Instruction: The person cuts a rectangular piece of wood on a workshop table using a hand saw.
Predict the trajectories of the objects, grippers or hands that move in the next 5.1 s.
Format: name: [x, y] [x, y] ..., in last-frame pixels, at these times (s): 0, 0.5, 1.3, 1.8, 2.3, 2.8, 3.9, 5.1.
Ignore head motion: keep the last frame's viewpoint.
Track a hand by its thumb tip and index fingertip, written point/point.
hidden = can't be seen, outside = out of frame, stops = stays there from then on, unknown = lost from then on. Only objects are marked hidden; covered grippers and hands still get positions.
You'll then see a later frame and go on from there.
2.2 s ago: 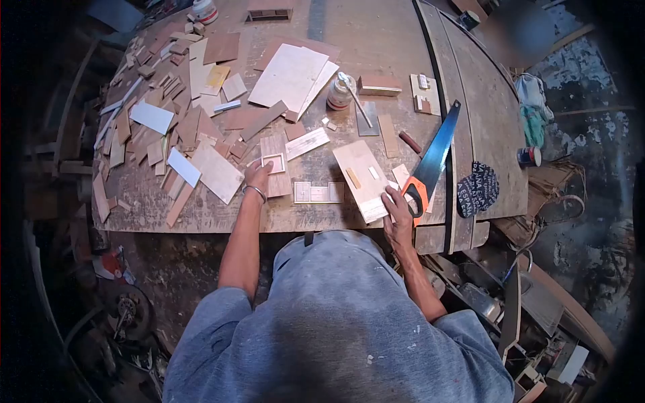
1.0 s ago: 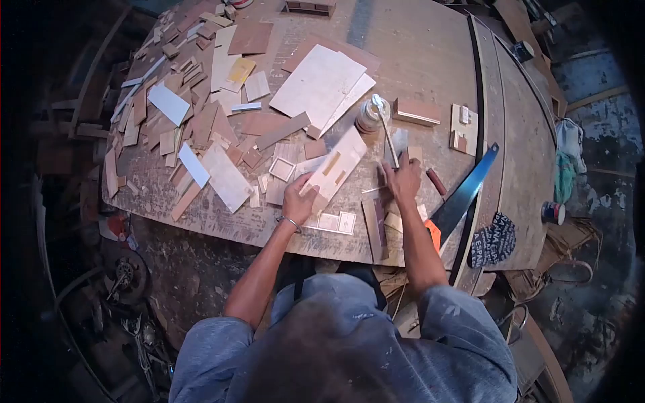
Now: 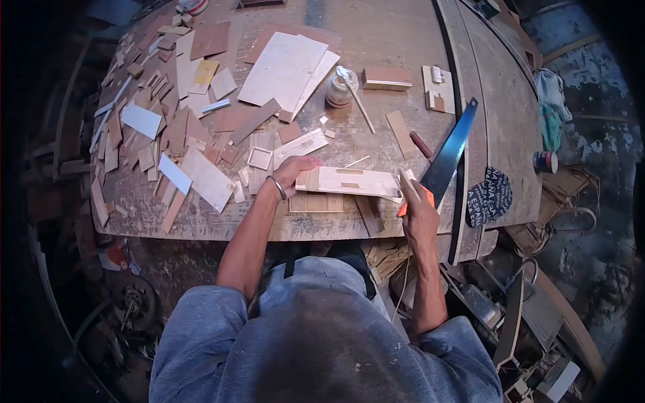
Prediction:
wide pale plywood panel with two glued blocks: [348, 181] [340, 168] [343, 169] [376, 168] [372, 169] [380, 171] [346, 172] [395, 135]
small thin brown rectangular sheet: [407, 184] [389, 169] [375, 165] [414, 161] [394, 152] [412, 127] stops
small square wooden frame: [260, 158] [260, 158] [260, 158] [260, 158] [260, 158] [260, 158] [260, 158] [329, 163]
rectangular wood piece with tiny glued blocks: [260, 169] [260, 169] [260, 169] [260, 169] [260, 169] [260, 169] [260, 169] [186, 203]
left hand: [316, 163]/[321, 164] [307, 144]/[307, 152] [301, 169]/[303, 165] [342, 169]/[344, 165] [350, 162]/[349, 160] [351, 163]/[353, 161] [311, 179]/[320, 160] [259, 199]/[243, 177]
right hand: [410, 204]/[406, 186] [395, 187]/[392, 176] [385, 175]/[380, 160] [425, 168]/[425, 152] [407, 156]/[403, 150] [419, 131]/[417, 128] [387, 178]/[378, 147] [324, 171]/[337, 154]

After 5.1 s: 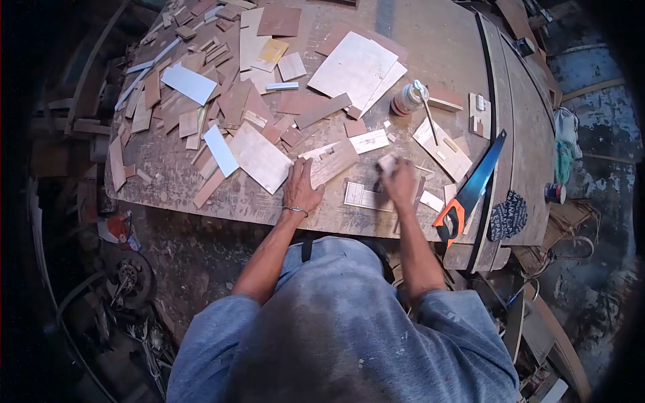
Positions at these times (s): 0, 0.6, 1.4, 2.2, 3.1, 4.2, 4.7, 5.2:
small square wooden frame: [388, 164] [411, 166] [411, 166] [411, 166] hidden [421, 193] [406, 219] [411, 217]
rectangular wood piece with tiny glued blocks: [331, 163] [408, 196] [476, 228] [441, 236] [396, 250] [406, 224] [406, 216] [406, 216]
left hand: [322, 186]/[311, 161] [387, 194]/[390, 167] [480, 235]/[483, 235] [403, 188]/[397, 177] [363, 229]/[390, 221] [414, 203]/[429, 187] [400, 228]/[413, 208] [400, 217]/[406, 206]
right hand: [385, 171]/[397, 157] [428, 210]/[432, 204] [463, 260]/[473, 252] [463, 230]/[466, 227] [410, 234]/[414, 236] [425, 232]/[417, 236] [400, 228]/[417, 222] [405, 227]/[422, 221]

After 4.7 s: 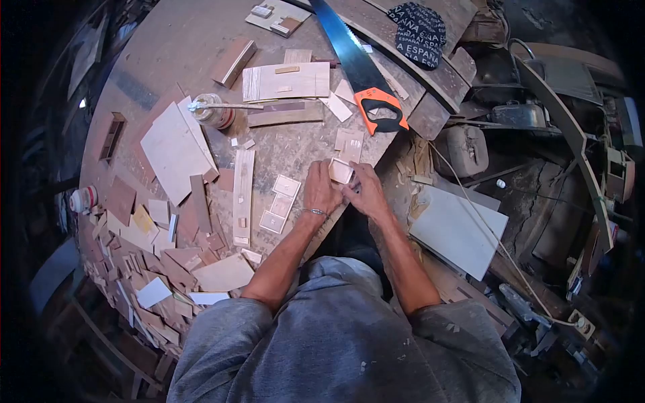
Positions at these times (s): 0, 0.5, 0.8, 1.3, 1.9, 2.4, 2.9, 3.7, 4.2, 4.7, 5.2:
left hand: [345, 185]/[330, 160] [336, 176]/[328, 161] [333, 175]/[328, 161] [333, 175]/[327, 161] [334, 174]/[325, 162] [334, 178]/[326, 166] [334, 184]/[325, 169] [299, 224]/[283, 208] [295, 230]/[275, 213] [326, 174]/[319, 162] [328, 183]/[321, 164]
right hand: [345, 187]/[350, 162] [350, 175]/[354, 151] stops

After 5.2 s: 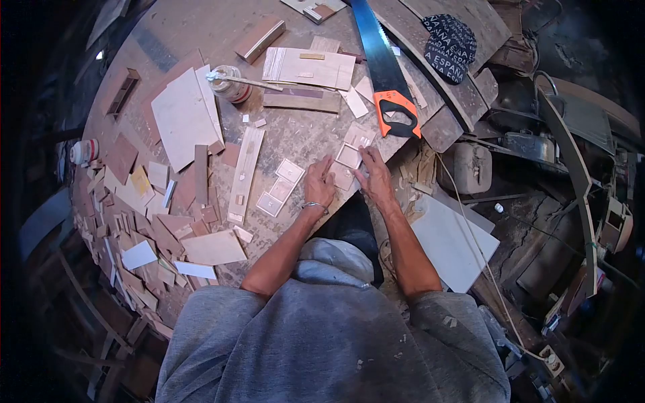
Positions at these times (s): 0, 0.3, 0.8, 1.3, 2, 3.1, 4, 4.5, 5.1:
left hand: [332, 175]/[329, 156] [332, 174]/[330, 156] [349, 160]/[332, 147] [348, 158]/[332, 149] [350, 159]/[340, 144] stops
right hand: [354, 172]/[360, 148] [355, 172]/[360, 148] [356, 172]/[363, 147] [374, 170]/[386, 150] [353, 172]/[368, 150] stops

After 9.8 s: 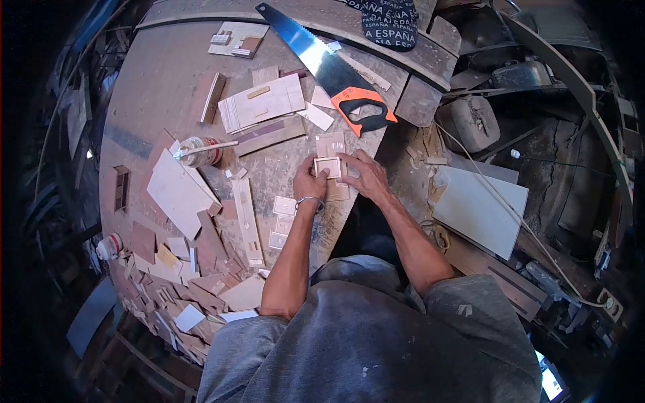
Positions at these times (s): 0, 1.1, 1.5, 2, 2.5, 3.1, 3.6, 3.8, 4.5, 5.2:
hand saw with orange handle: [329, 71] [329, 71] [329, 71] [329, 71] [328, 70] [363, 139] [364, 275] [361, 279] [363, 307] [361, 291]
left hand: [326, 171]/[315, 156] [326, 169]/[315, 156] [332, 179]/[333, 160] [331, 179]/[333, 168] stops
right hand: [341, 183]/[340, 154] [342, 182]/[340, 153] [342, 181]/[339, 155] [341, 181]/[339, 154] [351, 128]/[347, 102] [378, 203]/[387, 177] [375, 323]/[381, 309] [375, 324]/[381, 309] [376, 347]/[381, 332] [377, 331]/[383, 317]

